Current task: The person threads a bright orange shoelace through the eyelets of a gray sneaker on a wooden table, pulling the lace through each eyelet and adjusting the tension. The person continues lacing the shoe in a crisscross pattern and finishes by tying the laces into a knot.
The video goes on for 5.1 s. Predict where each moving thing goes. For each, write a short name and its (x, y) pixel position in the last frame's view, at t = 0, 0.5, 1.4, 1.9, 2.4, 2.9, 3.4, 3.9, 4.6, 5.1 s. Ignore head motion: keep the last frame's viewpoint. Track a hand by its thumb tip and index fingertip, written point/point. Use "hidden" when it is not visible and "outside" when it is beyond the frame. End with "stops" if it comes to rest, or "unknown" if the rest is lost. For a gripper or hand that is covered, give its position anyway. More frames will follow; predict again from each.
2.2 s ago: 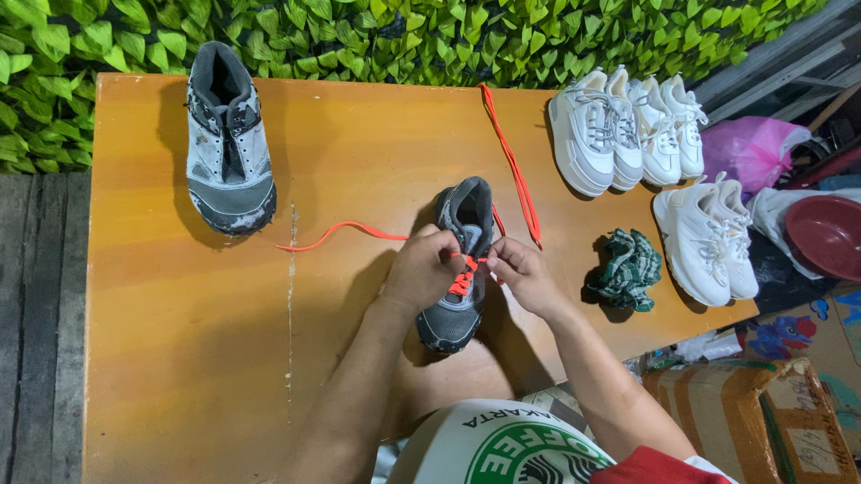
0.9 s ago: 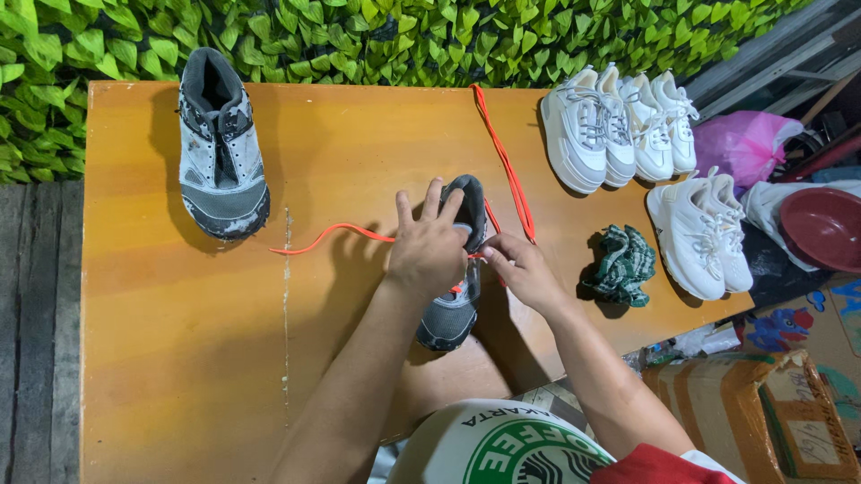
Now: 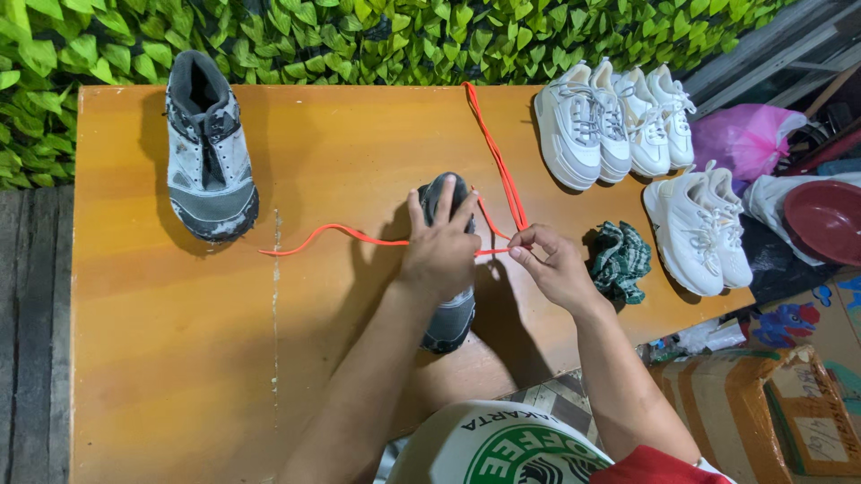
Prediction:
bright orange shoelace: (478, 251) (449, 268) (451, 261) (447, 267) (446, 269) (450, 267) (450, 265) (442, 265) (446, 269) (438, 271)
left hand: (465, 263)/(468, 256) (443, 254)/(436, 254) (434, 273)/(436, 263) (442, 259)/(435, 257) (440, 258)/(437, 261) (431, 264)/(435, 249) (438, 248)/(443, 232) (426, 238)/(429, 237) (436, 233)/(455, 209) (417, 256)/(412, 248)
right hand: (511, 250)/(515, 247) (461, 257)/(466, 255) (461, 260)/(461, 251) (460, 257)/(463, 250) (458, 260)/(461, 253) (465, 256)/(469, 250) (472, 255)/(474, 250) (469, 241)/(464, 234) (468, 249)/(461, 241) (468, 262)/(468, 226)

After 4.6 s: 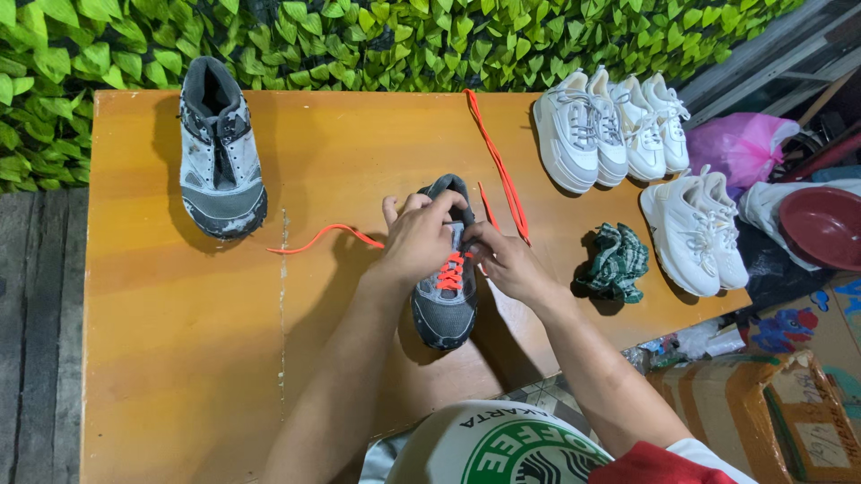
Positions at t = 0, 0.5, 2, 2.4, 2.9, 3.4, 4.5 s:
bright orange shoelace: (452, 268) (445, 268) (447, 267) (507, 256) (441, 273) (446, 269) (448, 271)
left hand: (444, 232)/(462, 208) (425, 252)/(420, 245) (382, 239)/(387, 199) (500, 252)/(502, 243) (415, 247)/(428, 246) (371, 245)/(346, 197) (416, 199)/(451, 212)
right hand: (474, 248)/(468, 240) (474, 260)/(474, 225) (507, 254)/(497, 225) (553, 255)/(535, 222) (462, 259)/(448, 246) (470, 261)/(466, 262) (482, 283)/(478, 287)

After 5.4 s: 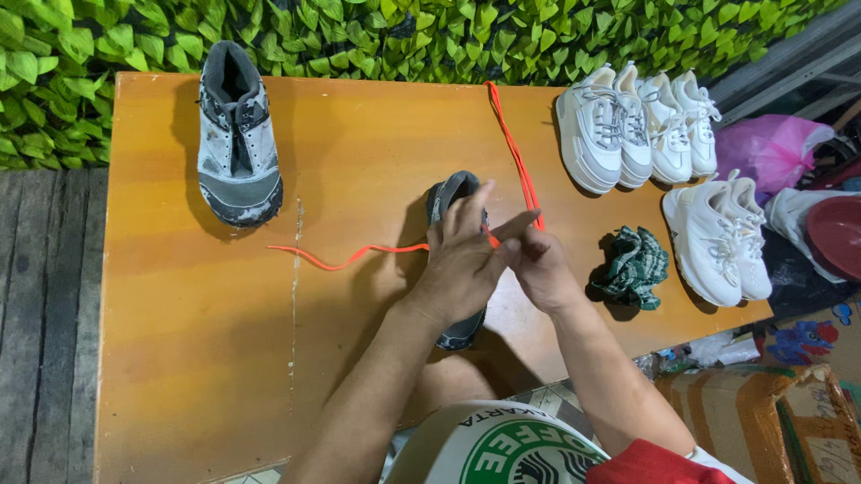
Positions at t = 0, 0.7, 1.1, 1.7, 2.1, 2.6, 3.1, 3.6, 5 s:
bright orange shoelace: (492, 242) (480, 281) (468, 271) (463, 271) (461, 269) (461, 268) (466, 265) stops
left hand: (517, 245)/(514, 228) (489, 264)/(478, 268) (450, 238)/(457, 225) (444, 248)/(454, 234) (449, 247)/(446, 239) (410, 222)/(408, 224) (356, 214)/(352, 219) (402, 221)/(390, 205) (396, 221)/(390, 222)
right hand: (508, 250)/(504, 239) (481, 267)/(484, 263) (484, 251)/(487, 246) (475, 249)/(471, 240) (464, 240)/(464, 231) (484, 294)/(485, 277) (509, 271)/(509, 271) (531, 259)/(534, 235) (468, 294)/(496, 243)

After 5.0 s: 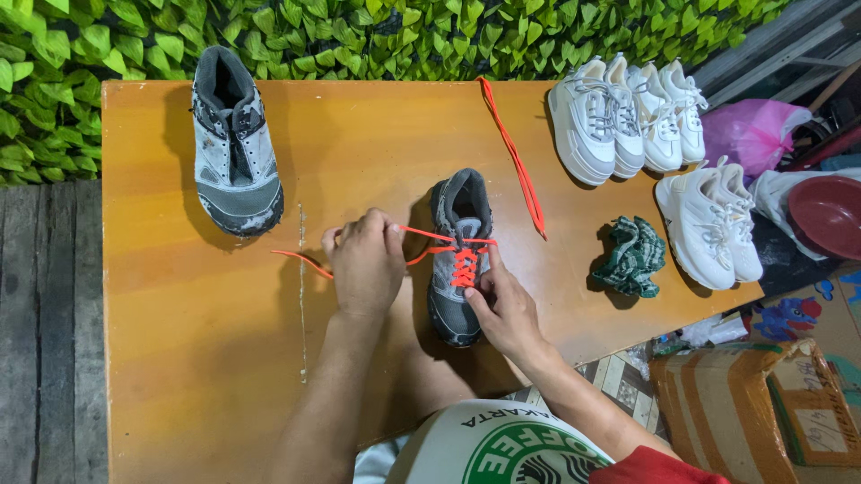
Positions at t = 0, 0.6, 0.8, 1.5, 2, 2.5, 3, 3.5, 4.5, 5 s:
left hand: (393, 225)/(387, 226) (408, 238)/(399, 226) (443, 248)/(441, 238) (453, 241)/(448, 252) (450, 242)/(446, 246) (445, 237)/(443, 236) (442, 236)/(441, 233) (434, 222)/(431, 247) (449, 230)/(446, 250) (443, 233)/(439, 233)
right hand: (469, 294)/(495, 241) (460, 294)/(482, 246) (461, 292)/(482, 247) (507, 249)/(493, 245) (490, 253)/(485, 254) (493, 249)/(491, 252) (494, 248)/(490, 251) (484, 246)/(480, 249) stops

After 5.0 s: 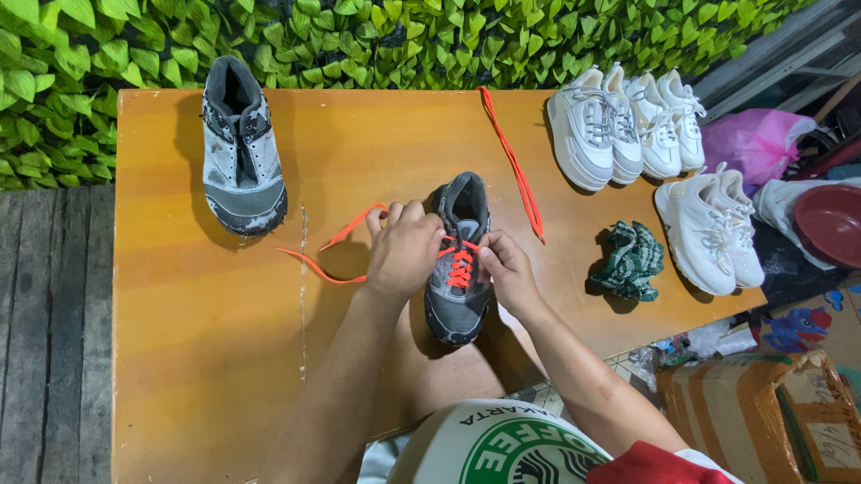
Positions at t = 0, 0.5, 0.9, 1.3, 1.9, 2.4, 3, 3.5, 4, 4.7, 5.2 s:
left hand: (442, 234)/(437, 235) (430, 232)/(429, 234) (445, 239)/(441, 241) (445, 236)/(443, 239) (441, 240)/(437, 241) (421, 232)/(422, 232) (444, 267)/(439, 270) (404, 249)/(402, 249) (472, 231)/(474, 206) (467, 258)/(467, 257) (478, 259)/(474, 263)
right hand: (481, 248)/(480, 252) (474, 248)/(471, 249) (479, 248)/(472, 238) (468, 244)/(468, 245) (482, 240)/(466, 238) (489, 242)/(481, 234) (465, 268)/(464, 254) (463, 257)/(469, 243) (508, 224)/(501, 224) (558, 225)/(559, 217) (487, 260)/(474, 265)

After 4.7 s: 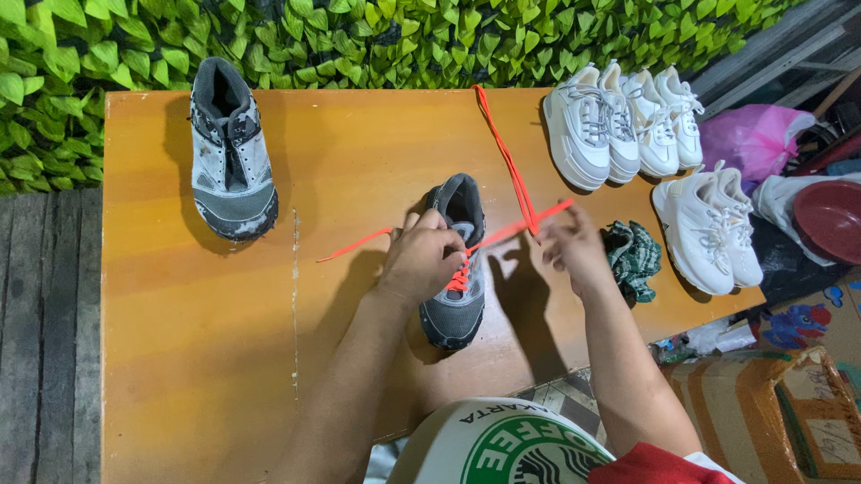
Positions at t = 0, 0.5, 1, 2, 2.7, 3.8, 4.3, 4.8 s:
left hand: (459, 258)/(459, 256) (471, 258)/(467, 263) (478, 270)/(469, 272) (432, 288)/(431, 277) (429, 256)/(418, 246) (460, 237)/(457, 246) stops
right hand: (552, 222)/(552, 214) (480, 259)/(467, 264) (492, 262)/(487, 260) (535, 234)/(525, 235) (539, 230)/(531, 237) (483, 248)/(479, 237) (497, 251)/(480, 241) (495, 250)/(480, 241)

